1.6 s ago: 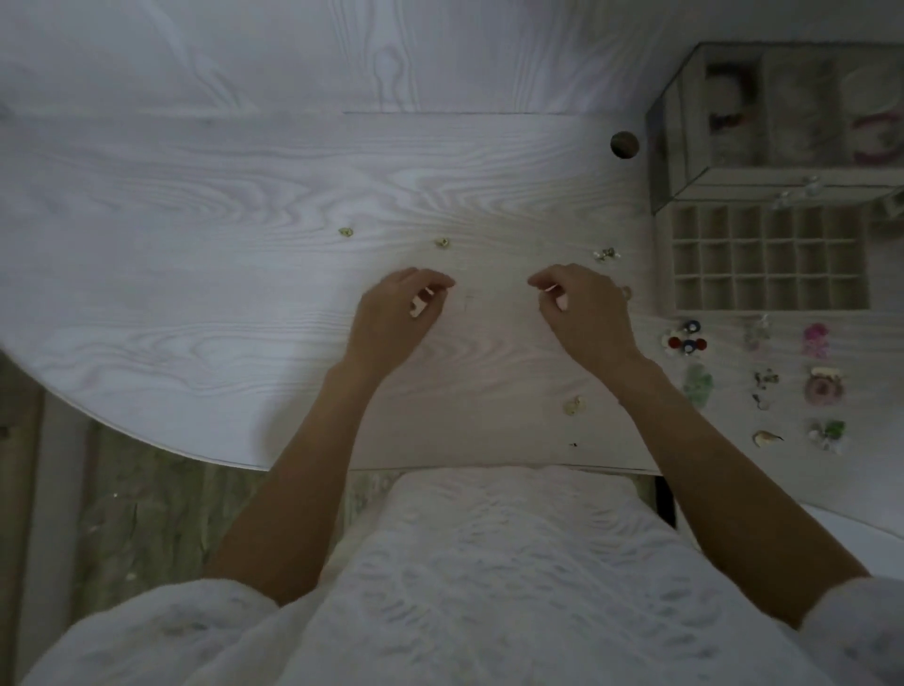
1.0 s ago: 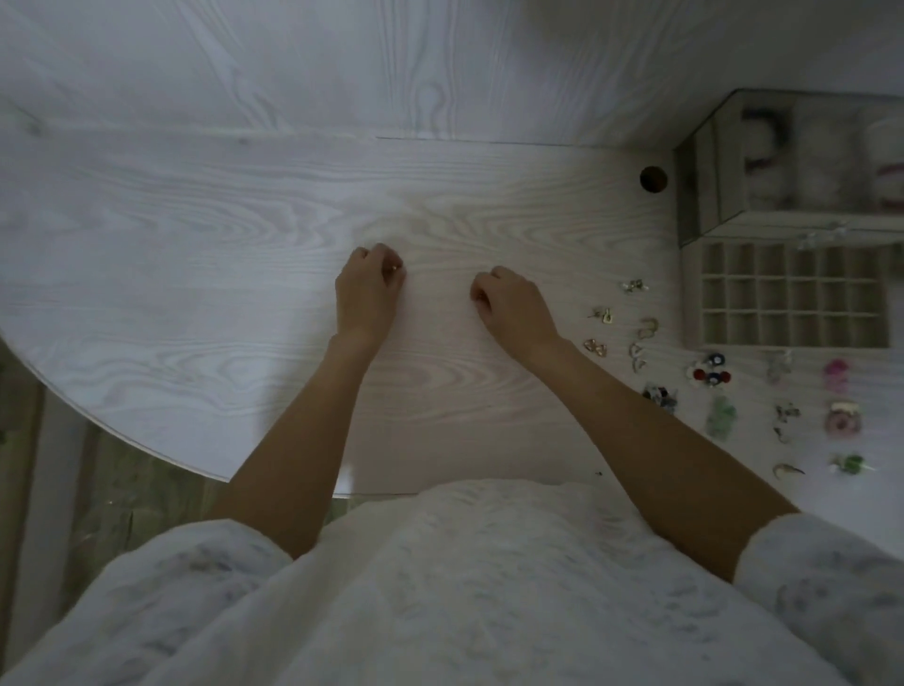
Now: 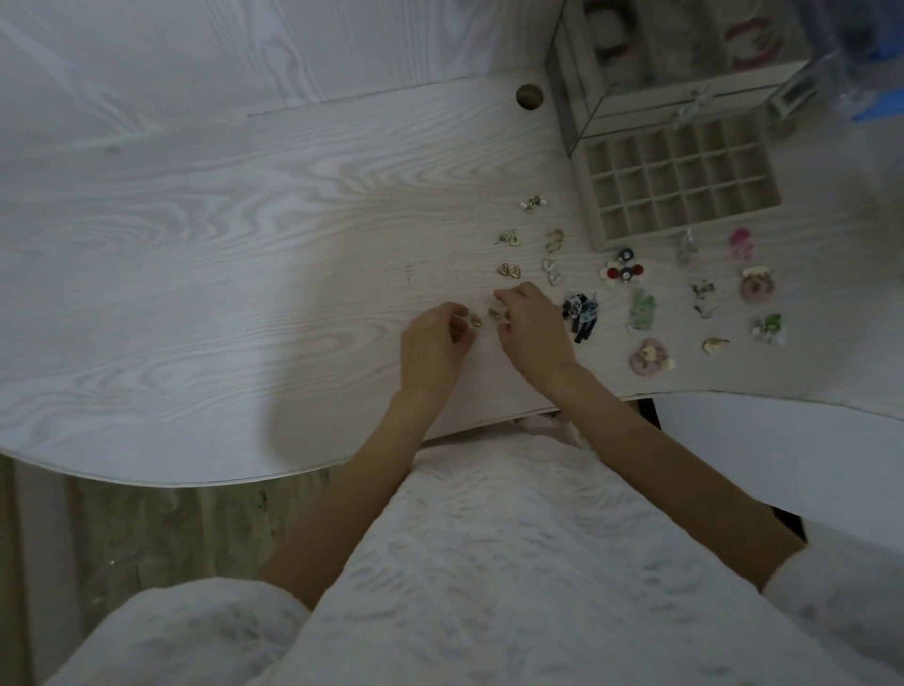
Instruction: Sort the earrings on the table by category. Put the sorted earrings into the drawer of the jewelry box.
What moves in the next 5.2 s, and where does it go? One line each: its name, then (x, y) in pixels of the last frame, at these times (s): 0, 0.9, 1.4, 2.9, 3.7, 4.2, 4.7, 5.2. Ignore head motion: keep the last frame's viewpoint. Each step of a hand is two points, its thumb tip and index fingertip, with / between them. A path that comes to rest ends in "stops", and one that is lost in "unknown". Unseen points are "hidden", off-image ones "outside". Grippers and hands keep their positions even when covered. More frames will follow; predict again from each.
round gold stud earrings: (475, 321) (487, 316) stops
small gold stud earrings: (497, 314) (522, 304) (536, 299) stops
red and white flower earring: (614, 270) (614, 270) (619, 274) (615, 221) hidden hidden hidden hidden
red and white flower earring: (634, 269) (634, 269) (633, 270) (636, 202) (616, 223) stops
pale green earrings: (641, 308) (641, 308) (641, 308) (641, 308) (641, 308) (646, 305) (654, 280) (653, 209)
left hand: (470, 328)/(466, 315) (552, 285)/(550, 270) (628, 277)/(607, 250) (608, 230)/(595, 211) (613, 229)/(606, 205) (642, 289)/(627, 279) (635, 283)/(626, 279) (653, 248)/(648, 242)
right hand: (510, 320)/(497, 293) (632, 299)/(624, 281) (651, 265)/(639, 250) (643, 203)/(638, 186) (644, 212)/(630, 207) (652, 319)/(653, 292) (677, 273)/(663, 265) (658, 209)/(652, 196)

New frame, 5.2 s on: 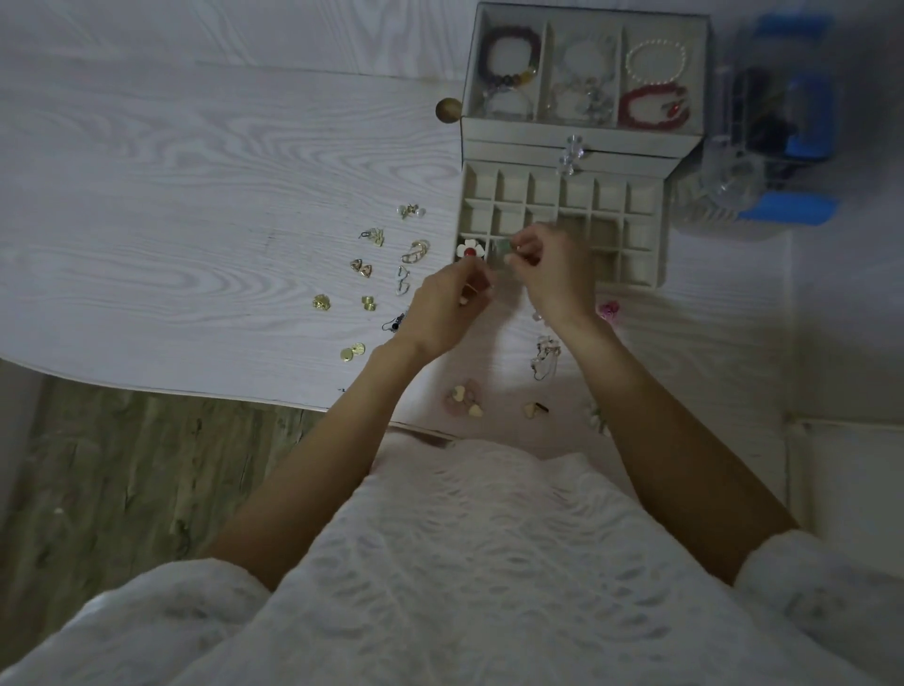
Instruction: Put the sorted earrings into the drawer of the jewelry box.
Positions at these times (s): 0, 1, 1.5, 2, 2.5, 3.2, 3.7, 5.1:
translucent pale earrings: (546, 308) (546, 308) (546, 308) (546, 303) (533, 255) stops
silver dangling earrings: (545, 356) (545, 356) (545, 356) (545, 356) (545, 356) (545, 356) (553, 343) (579, 260)
left hand: (485, 289)/(487, 282) (492, 263)/(496, 257) (526, 323)/(537, 299) (534, 312)/(529, 302) (528, 255)/(520, 252) (538, 363)/(550, 332) (528, 343)/(538, 327) (576, 254)/(565, 247)
right hand: (509, 252)/(512, 239) (517, 265)/(511, 250) (580, 332)/(578, 314) (564, 309)/(558, 296) (543, 248)/(544, 240) (558, 361)/(562, 330) (574, 348)/(570, 327) (585, 260)/(589, 236)

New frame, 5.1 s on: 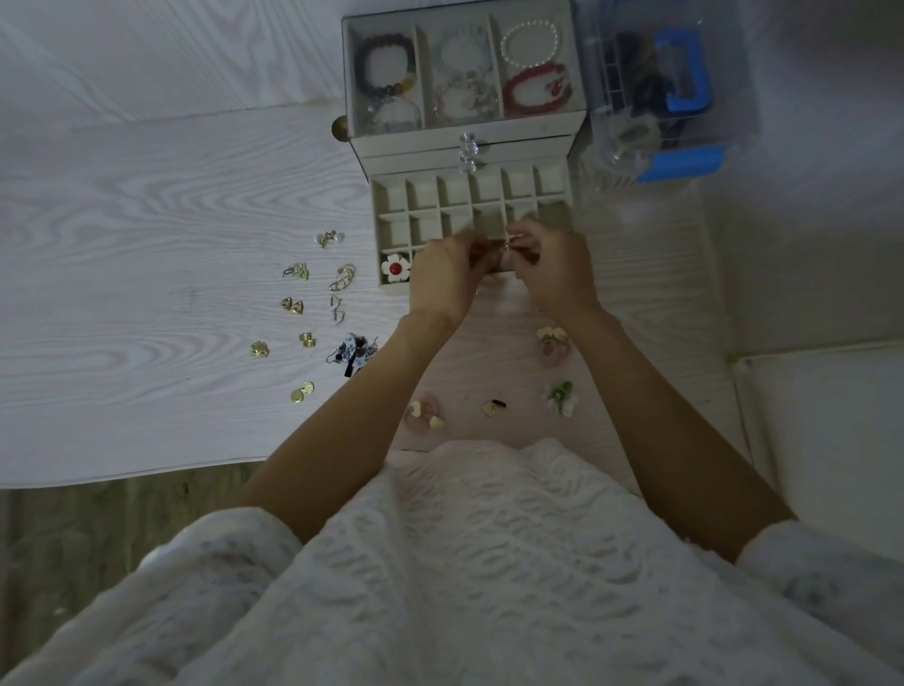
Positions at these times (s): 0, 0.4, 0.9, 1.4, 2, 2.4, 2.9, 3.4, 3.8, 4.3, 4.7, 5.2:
pink hoop earrings with cream bows: (552, 344) (552, 344) (552, 344) (552, 344) (533, 338) (539, 246) (527, 251) stops
bright pink earrings: (543, 298) (543, 298) (543, 298) (543, 298) (543, 298) (543, 298) (543, 298) (543, 298) (543, 298) (556, 313) (555, 315) (557, 269)
left hand: (498, 250)/(487, 244) (489, 272)/(492, 258) (486, 247)/(485, 238) (559, 351)/(537, 327) (510, 340)/(507, 328) (537, 250)/(522, 237) (515, 255)/(515, 240) (518, 248)/(518, 243) (534, 305)/(549, 281) (543, 313)/(544, 297) (541, 310)/(544, 304) (528, 263)/(528, 262)
right hand: (508, 253)/(508, 228) (505, 266)/(504, 253) (522, 264)/(512, 260) (592, 339)/(584, 317) (552, 339)/(559, 331) (548, 242)/(548, 232) (534, 239)/(536, 218) (555, 261)/(545, 246) (544, 306)/(546, 282) (559, 318)/(568, 314) (553, 319)/(566, 314) (574, 267)/(578, 270)

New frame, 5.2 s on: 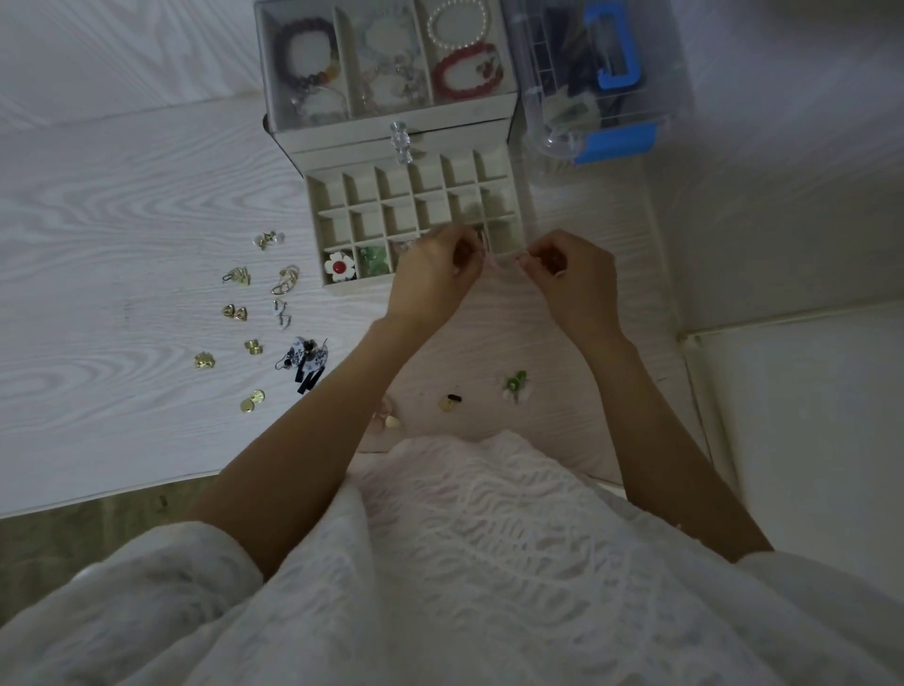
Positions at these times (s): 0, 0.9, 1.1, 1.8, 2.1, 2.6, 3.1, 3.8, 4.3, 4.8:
bright pink earrings: (504, 259) (508, 236) (502, 231) (504, 239) stops
tan and black earrings: (449, 402) (449, 402) (449, 402) (449, 402) (449, 402) (443, 382) (398, 330) (390, 316) (318, 216) (336, 233)
green and white floral earrings: (516, 385) (516, 385) (516, 385) (516, 385) (516, 385) (507, 371) (472, 320) (470, 312) (467, 312) (451, 285)
left hand: (474, 255)/(475, 254) (499, 229)/(487, 226) (494, 244)/(493, 234) (454, 363)/(456, 333) (461, 409)/(468, 380) (438, 380)/(452, 369) (403, 334)/(415, 328) (396, 320)/(398, 313) (331, 208)/(334, 208) (323, 251)/(317, 226)
right hand: (521, 257)/(526, 259) (532, 245)/(527, 230) (524, 262)/(517, 238) (520, 373)/(520, 335) (498, 391)/(497, 352) (497, 379)/(495, 360) (466, 323)/(456, 307) (462, 318)/(456, 303) (461, 317)/(455, 302) (435, 288)/(429, 270)

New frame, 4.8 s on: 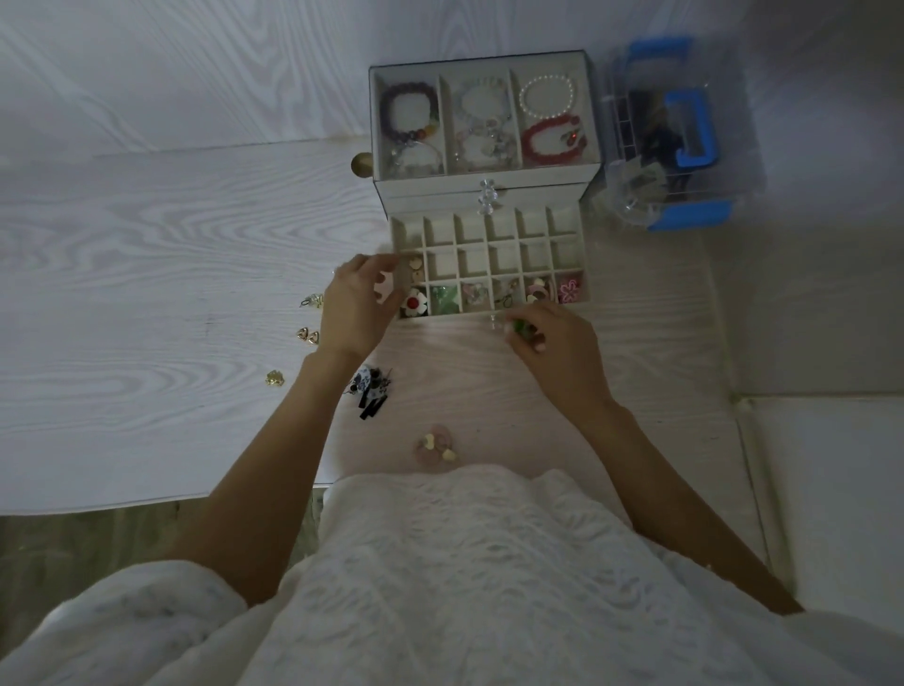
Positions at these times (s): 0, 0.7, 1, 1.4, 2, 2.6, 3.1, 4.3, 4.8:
green and white floral earrings: (523, 328) (442, 260) stops
pink hoop earring with cream heart: (429, 443) (429, 443) (429, 443) (429, 443) (435, 433) (467, 271) hidden hidden hidden
pink hoop earring with cream heart: (446, 453) (446, 453) (446, 453) (446, 453) (455, 436) (523, 323) (477, 256) (474, 263) (474, 263)
black tassel earring: (363, 383) (363, 383) (363, 383) (363, 383) (363, 383) hidden hidden (369, 387) (381, 379)
black tassel earring: (376, 396) (376, 396) (376, 396) (376, 396) (376, 396) hidden hidden (406, 381) (435, 374)
left hand: (401, 285)/(398, 261) (401, 297)/(394, 262) (401, 298)/(394, 265) (391, 311)/(393, 289) (428, 443)/(422, 431) (472, 271)/(461, 265) (444, 288)/(445, 267) (380, 389)/(375, 366) (388, 387)/(386, 374)
right hand: (508, 330)/(503, 312) (439, 263)/(435, 240) (442, 261)/(438, 247) (472, 311)/(459, 297) (448, 453)/(442, 425) (513, 327)/(514, 313) (479, 263)/(477, 249) (409, 385)/(412, 369) (444, 368)/(435, 356)

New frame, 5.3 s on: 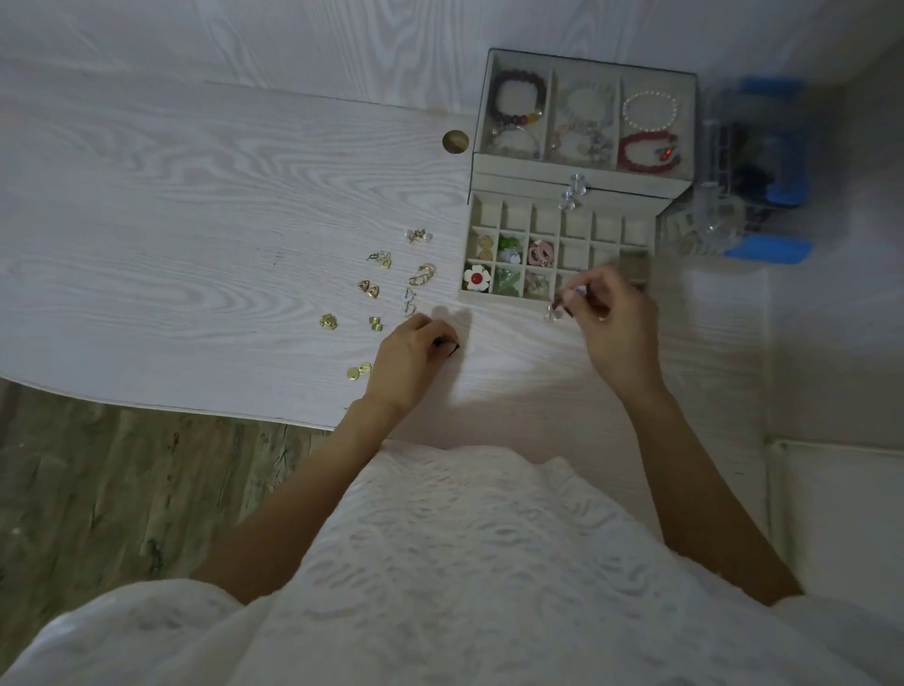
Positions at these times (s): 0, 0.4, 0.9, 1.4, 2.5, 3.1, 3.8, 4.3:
black tassel earring: (451, 345) (494, 302) (563, 252) (571, 255) (563, 260) stops
black tassel earring: (568, 297) (584, 241) (571, 256) (575, 257) (568, 260) stops
silver open-loop earrings: (410, 301) (410, 301) (410, 301) (410, 301) (410, 301) (410, 301) (414, 320) (422, 330)
left hand: (447, 343)/(451, 341) (496, 302)/(503, 299) (557, 238)/(565, 232) (557, 249)/(567, 241) (521, 272)/(532, 259) (365, 395)/(336, 355) (363, 373)/(366, 366) (361, 363)/(365, 362)
right hand: (567, 291)/(567, 288) (579, 236)/(579, 231) (595, 262)/(581, 249) (587, 263)/(583, 246) (583, 266)/(580, 247) (419, 326)/(411, 293) (415, 322)/(415, 319) (423, 330)/(423, 331)

